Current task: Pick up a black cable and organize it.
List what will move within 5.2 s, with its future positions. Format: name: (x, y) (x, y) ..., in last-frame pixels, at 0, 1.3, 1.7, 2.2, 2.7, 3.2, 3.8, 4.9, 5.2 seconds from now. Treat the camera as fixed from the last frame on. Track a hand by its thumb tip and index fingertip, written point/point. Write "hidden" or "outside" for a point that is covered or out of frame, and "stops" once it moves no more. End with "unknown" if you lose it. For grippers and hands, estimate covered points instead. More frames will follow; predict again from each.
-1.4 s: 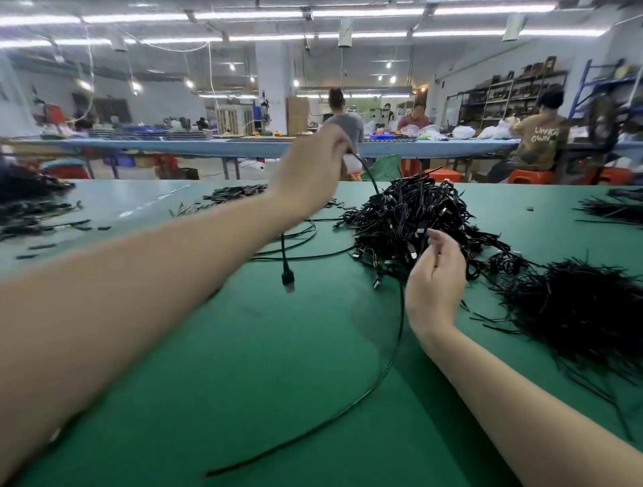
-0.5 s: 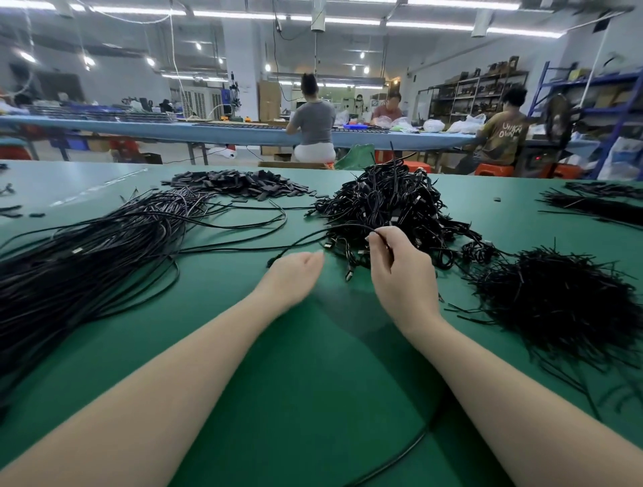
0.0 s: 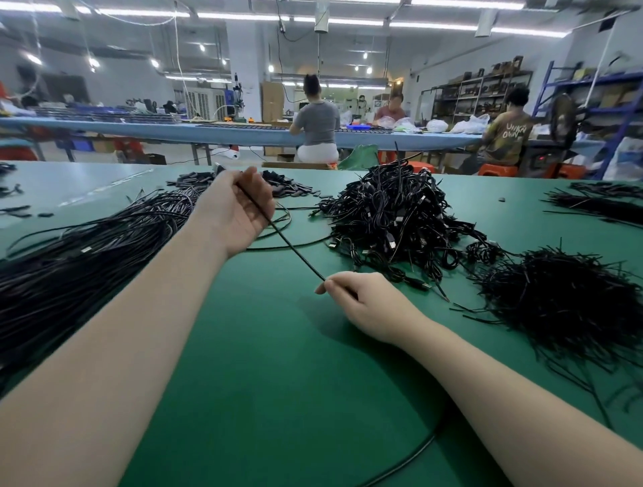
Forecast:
black USB cable: (306, 263) (300, 219) (307, 252) (296, 211) (333, 257) (345, 240) (354, 259) (324, 244) (323, 244)
black twist tie: hidden hidden hidden hidden hidden hidden hidden (470, 312) (459, 288)
left hand: (246, 171)/(255, 168) (287, 162)/(319, 167) (328, 231)/(338, 260) (296, 168)/(302, 174) (341, 217)/(349, 238) (350, 224)/(366, 243) (343, 263)/(348, 244) (316, 255)/(310, 274) (317, 253)/(312, 272)
right hand: (328, 280)/(318, 291) (313, 262)/(293, 271) (356, 213)/(346, 238) (333, 264)/(322, 279) (336, 241)/(330, 260) (347, 249)/(343, 257) (352, 265)/(357, 279) (445, 309)/(458, 304) (438, 277)/(446, 282)

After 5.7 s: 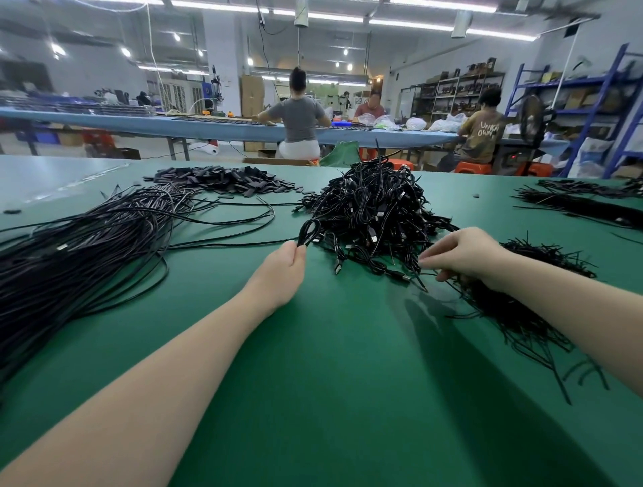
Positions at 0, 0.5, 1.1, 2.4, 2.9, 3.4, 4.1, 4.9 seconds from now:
black USB cable: (306, 236) (332, 251) (360, 256) (329, 244) (314, 252) (317, 260) (319, 242) (325, 249)
black twist tie: (426, 273) (342, 265) (349, 248) (334, 249) (321, 252) (325, 250) (336, 235) (336, 235)
left hand: (301, 244)/(297, 264) (341, 257)/(330, 270) (352, 259)/(338, 260) (327, 239)/(325, 251) (319, 243)/(304, 266) (310, 260)/(333, 245) (337, 229)/(329, 225) (334, 229)/(321, 217)
right hand: (418, 262)/(419, 260) (343, 250)/(341, 247) (343, 241)/(348, 241) (335, 251)/(334, 258) (329, 262)/(332, 263) (332, 256)/(329, 259) (348, 233)/(350, 239) (345, 236)/(341, 236)

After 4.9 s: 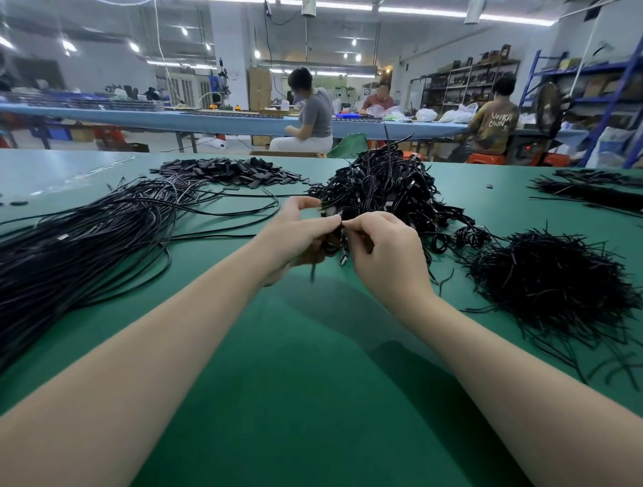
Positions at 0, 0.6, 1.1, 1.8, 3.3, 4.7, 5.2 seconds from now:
black USB cable: (331, 239) (327, 245) (308, 255) (328, 267) hidden hidden hidden
black USB cable: hidden hidden hidden hidden (90, 24) (372, 202) (311, 221)
left hand: (340, 218)/(326, 205) (342, 228)/(347, 223) (328, 230)/(330, 244) (262, 231)/(252, 221) outside/(61, 4) (316, 223)/(330, 290) (254, 137)/(271, 135)
right hand: (351, 225)/(347, 225) (350, 230)/(344, 231) (336, 247)/(337, 248) (326, 271)/(324, 265) (332, 271)/(324, 269) (425, 220)/(407, 224) (365, 240)/(358, 256)

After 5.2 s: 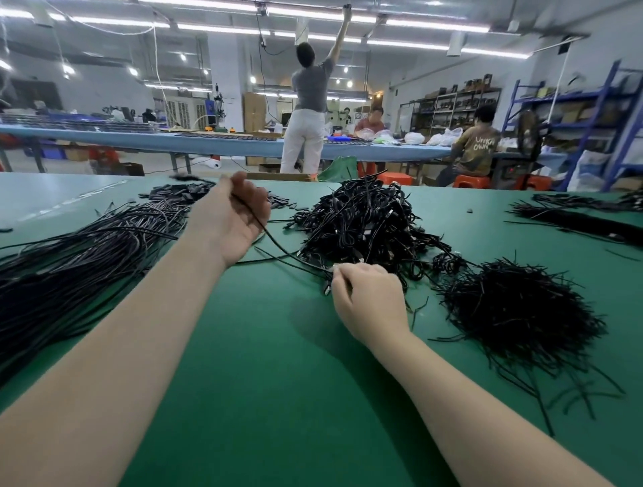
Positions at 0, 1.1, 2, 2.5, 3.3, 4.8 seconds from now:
black USB cable: hidden (289, 323) (350, 319) (356, 356) stops
black USB cable: (286, 253) (285, 225) (278, 217) (288, 209) (308, 261) (331, 258)
left hand: (232, 175)/(248, 174) (276, 165)/(310, 181) (284, 166)/(271, 187) (279, 168)/(312, 177) (324, 229)/(331, 245) (335, 235)/(353, 249)
right hand: (339, 271)/(334, 285) (292, 269)/(268, 280) (308, 258)/(336, 287) (300, 244)/(285, 261) (311, 270)/(304, 269) (331, 267)/(339, 280)

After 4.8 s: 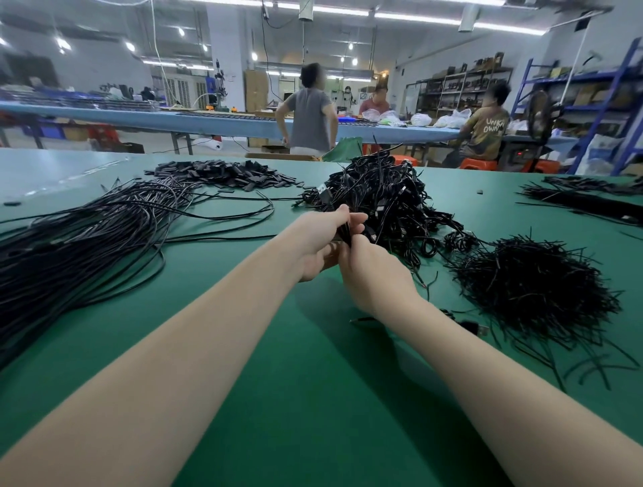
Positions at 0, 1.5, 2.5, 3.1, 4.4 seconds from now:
black USB cable: (452, 321) (397, 149) hidden hidden hidden
black USB cable: (345, 231) (289, 216) (316, 235) (313, 231) (329, 257)
black twist tie: (430, 284) (430, 284) (425, 279) (392, 223) (318, 248)
left hand: (349, 208)/(368, 221) (287, 228)/(285, 254) (313, 243)/(300, 266) (313, 239)/(302, 263) (318, 263)/(319, 253)
right hand: (344, 241)/(352, 254) (413, 154)/(436, 118) (424, 272)/(446, 275) (391, 223)/(388, 218) (329, 244)/(320, 242)

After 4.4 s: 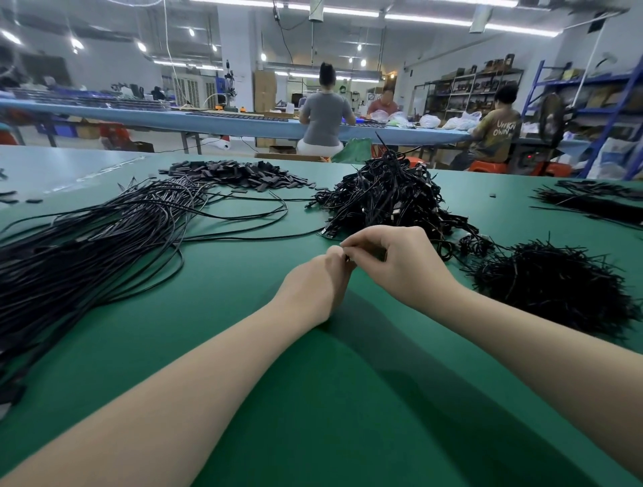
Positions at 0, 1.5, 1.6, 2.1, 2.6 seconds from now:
black USB cable: (347, 258) (341, 245) (342, 245) (348, 238) (362, 222)
left hand: (336, 264)/(336, 255) (343, 238)/(350, 247) (342, 239)/(349, 248) (349, 234)/(348, 254) (349, 216)/(363, 243)
right hand: (350, 246)/(341, 244) (347, 248)/(347, 254) (345, 250)/(347, 254) (357, 245)/(356, 255) (363, 236)/(363, 242)

